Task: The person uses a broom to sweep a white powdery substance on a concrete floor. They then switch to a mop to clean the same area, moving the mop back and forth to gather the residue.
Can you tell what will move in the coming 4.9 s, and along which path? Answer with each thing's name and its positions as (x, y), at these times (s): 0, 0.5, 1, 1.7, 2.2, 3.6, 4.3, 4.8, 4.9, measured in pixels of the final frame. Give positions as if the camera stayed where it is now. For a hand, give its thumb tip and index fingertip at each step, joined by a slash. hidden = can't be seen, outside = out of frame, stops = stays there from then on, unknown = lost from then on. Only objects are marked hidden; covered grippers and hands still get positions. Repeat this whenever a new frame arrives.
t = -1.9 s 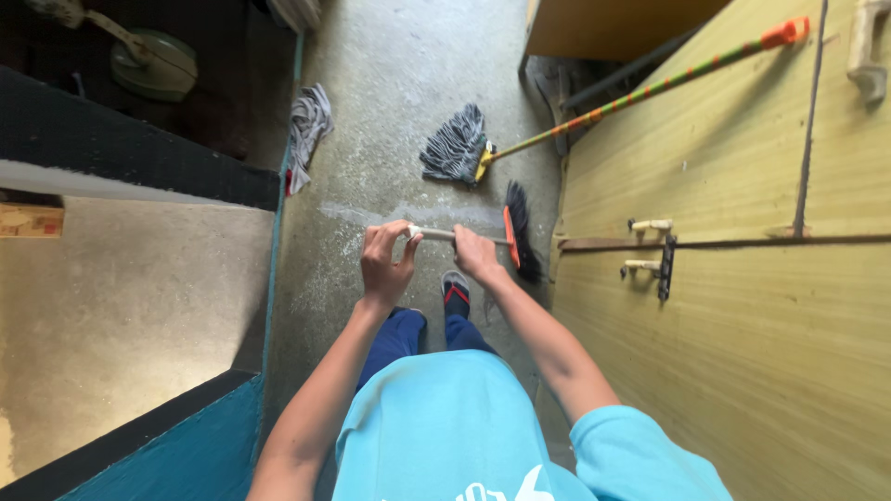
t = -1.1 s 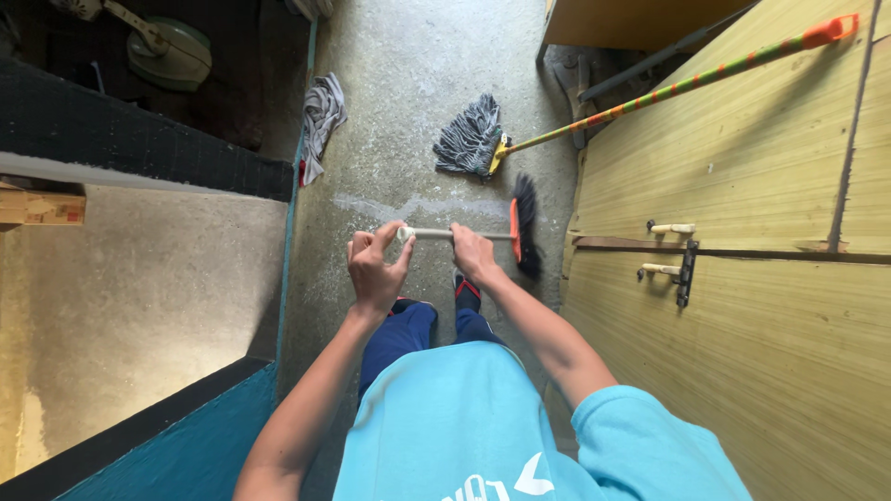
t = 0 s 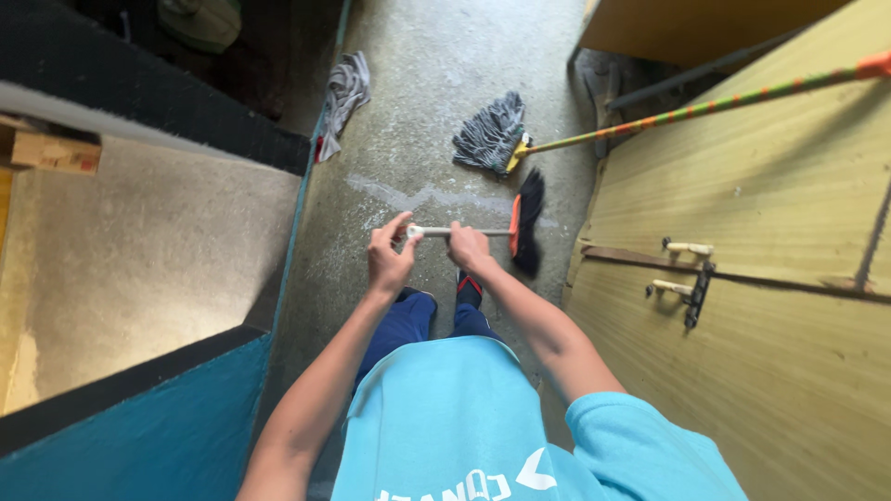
broom with orange head, black bristles and gray handle: (494, 232) (413, 214) (469, 250) (355, 213) (299, 255) (377, 123) (361, 273) (385, 184) (389, 161)
left hand: (420, 237)/(408, 214) (354, 223)/(345, 207) (390, 223)/(390, 214) (282, 228)/(287, 216) (348, 229)/(328, 222) (425, 128)/(413, 123) (390, 244)/(377, 237) (425, 181)/(409, 163) (428, 168)/(416, 151)
right hand: (449, 237)/(456, 235) (378, 224)/(385, 215) (420, 240)/(428, 233) (341, 207)/(338, 196) (317, 203)/(314, 207) (435, 44)/(438, 45) (368, 244)/(371, 234) (414, 174)/(415, 162) (418, 156)/(418, 143)

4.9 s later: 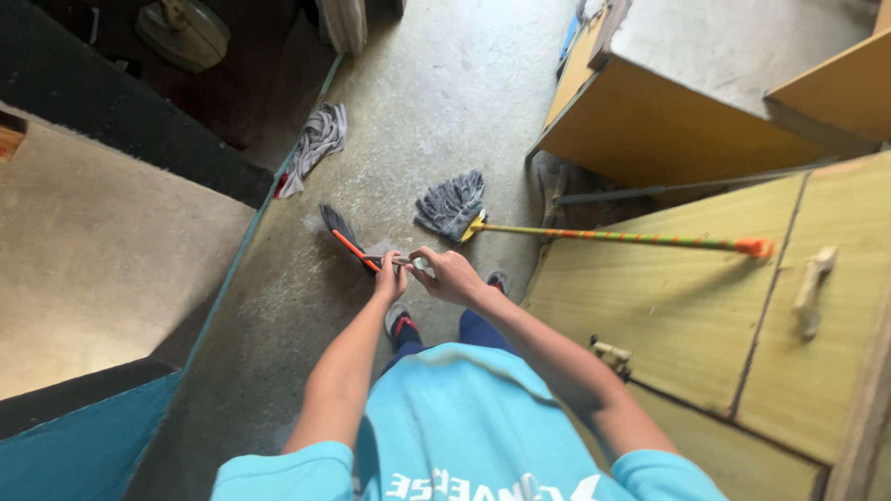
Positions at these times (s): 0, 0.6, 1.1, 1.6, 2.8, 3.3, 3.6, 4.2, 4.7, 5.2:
broom with orange head, black bristles and gray handle: (376, 259) (335, 340) (336, 306) (329, 298) (335, 301) (331, 360) (341, 275) (318, 347) (351, 317) (336, 287)
left hand: (409, 262)/(400, 244) (385, 299)/(371, 297) (374, 287)/(363, 277) (376, 269)/(369, 262) (378, 265)/(371, 260) (356, 326)/(341, 327) (377, 261)/(363, 256) (364, 305)/(353, 305) (376, 288)/(367, 288) (384, 274)/(375, 266)
right hand: (411, 273)/(412, 260) (401, 276)/(402, 268) (371, 288)/(372, 277) (384, 251)/(386, 239) (390, 231)/(388, 220) (354, 324)/(346, 315) (366, 270)/(361, 257) (374, 274)/(370, 266) (367, 289)/(358, 277) (405, 254)/(409, 242)

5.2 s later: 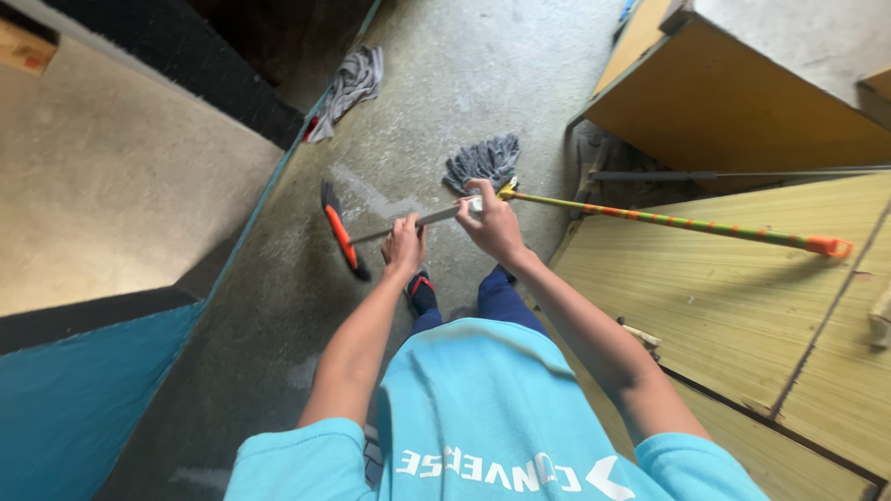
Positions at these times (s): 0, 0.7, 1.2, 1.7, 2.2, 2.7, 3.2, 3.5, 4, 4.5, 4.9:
broom with orange head, black bristles and gray handle: (381, 232) (365, 316) (408, 282) (388, 294) (345, 329) (340, 335) (388, 258) (355, 293) (375, 280) (421, 172) (347, 311)
left hand: (426, 227)/(418, 218) (402, 276)/(395, 287) (466, 239)/(456, 248) (423, 265)/(417, 256) (384, 290)/(380, 282) (371, 298)/(366, 294) (419, 235)/(413, 229) (395, 256)/(387, 251) (397, 262)/(383, 251) (442, 183)/(436, 172) (385, 278)/(376, 275)
right hand: (461, 204)/(466, 193) (409, 239)/(420, 254) (496, 183)/(510, 201) (456, 188)/(476, 203) (402, 239)/(411, 235) (372, 267)/(375, 259) (439, 205)/(443, 202) (416, 204)/(421, 204) (388, 259)/(400, 252) (459, 176)/(466, 166) (400, 249)/(402, 245)

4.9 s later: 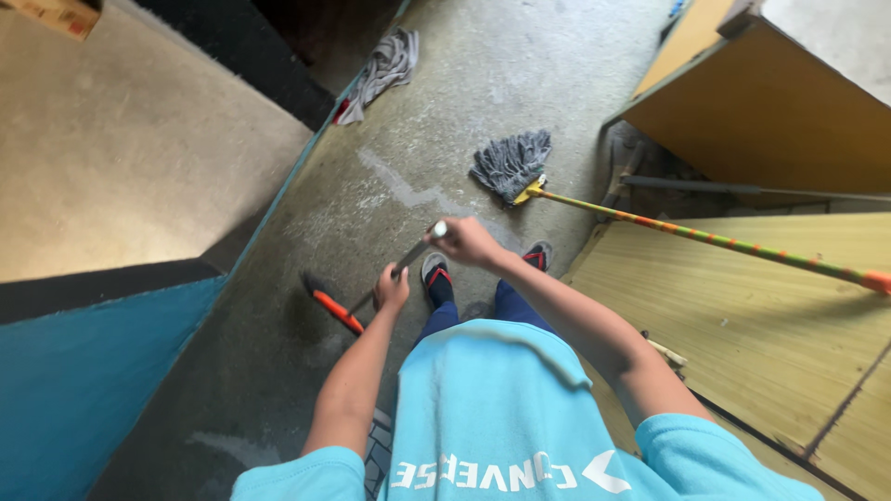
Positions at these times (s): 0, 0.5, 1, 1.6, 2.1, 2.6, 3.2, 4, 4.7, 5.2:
broom with orange head, black bristles and gray handle: (369, 296) (404, 260) (395, 250) (402, 264) (420, 224) (378, 294) (441, 181) (351, 284) (449, 138) (510, 90)
left hand: (407, 266)/(398, 262) (430, 241)/(422, 230) (440, 224)/(433, 216) (428, 249)/(423, 235) (461, 211)/(456, 203) (414, 258)/(405, 255) (475, 173)/(470, 163) (383, 252)/(368, 249) (461, 135)/(463, 136) (522, 126)/(516, 115)
right hand: (428, 241)/(430, 237) (435, 236)/(440, 228) (477, 194)/(475, 190) (446, 238)/(457, 230) (507, 185)/(514, 179) (425, 249)/(427, 237) (505, 151)/(513, 142) (382, 248)/(385, 236) (487, 118)/(493, 102) (588, 92)/(602, 79)

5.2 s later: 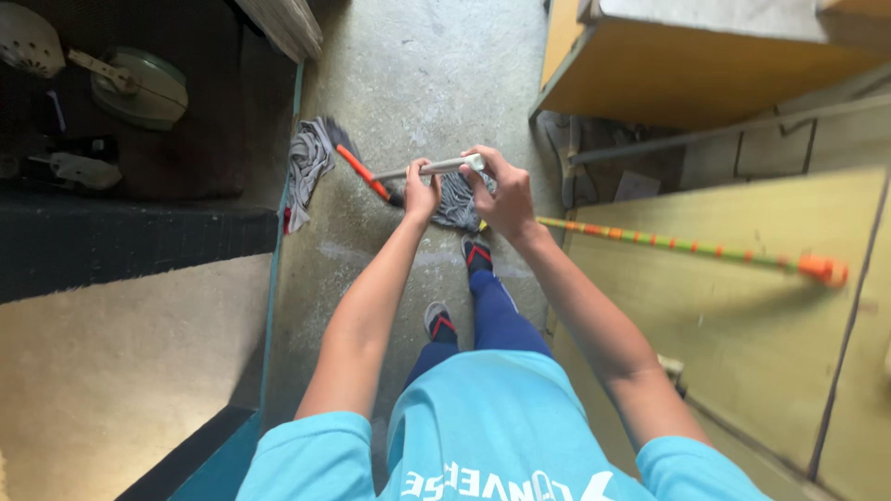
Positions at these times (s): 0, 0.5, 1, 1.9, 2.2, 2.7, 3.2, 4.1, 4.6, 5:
broom with orange head, black bristles and gray handle: (400, 174) (439, 323) (558, 320) (587, 325) (581, 327) (567, 334) (567, 334) (544, 294) (559, 291) (564, 283)
gray string mop with orange-green striped handle: (596, 231) (596, 231) (596, 231) (596, 231) (596, 231) (646, 242) (606, 283) (464, 256) (468, 257) (458, 268)
left hand: (439, 171)/(428, 163) (490, 285)/(478, 274) (594, 323)/(590, 301) (646, 350)/(654, 332) (599, 304)/(603, 285) (536, 279)/(536, 265) (514, 271)/(519, 265) (471, 235)/(466, 227) (476, 244)/(481, 246) (460, 257)/(466, 257)
right hand: (463, 169)/(469, 152) (541, 289)/(545, 281) (685, 354)/(689, 344) (672, 348)/(662, 345) (605, 328)/(613, 331) (707, 200)/(719, 214) (660, 237)/(646, 230) (585, 283)/(590, 265) (602, 305)/(603, 301) (610, 303)/(609, 300)

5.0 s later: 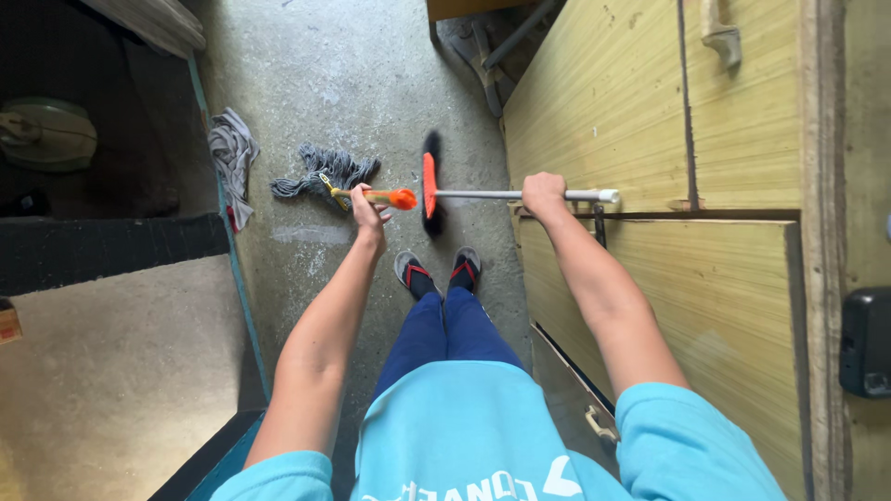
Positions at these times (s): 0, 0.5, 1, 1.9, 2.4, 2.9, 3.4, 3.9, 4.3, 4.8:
gray string mop with orange-green striped handle: (354, 195) (356, 200) (385, 212) (379, 149) (370, 114) (367, 121) (357, 79) (309, 8) (336, 41) (392, 98)
left hand: (359, 187)/(370, 188) (366, 197)/(375, 198) (420, 211)/(396, 206) (406, 167)/(398, 162) (391, 139)/(389, 133) (392, 152)/(385, 142) (377, 103)/(371, 97) (318, 28)/(314, 28) (348, 66)/(338, 66) (406, 127)/(398, 120)
right hand: (531, 194)/(532, 192) (523, 198)/(525, 194) (445, 255)/(458, 245) (404, 215)/(406, 200) (389, 190)/(393, 164) (379, 208)/(387, 182) (368, 150)/(375, 113) (311, 55)/(319, 32) (341, 102)/(349, 72) (396, 169)/(406, 151)

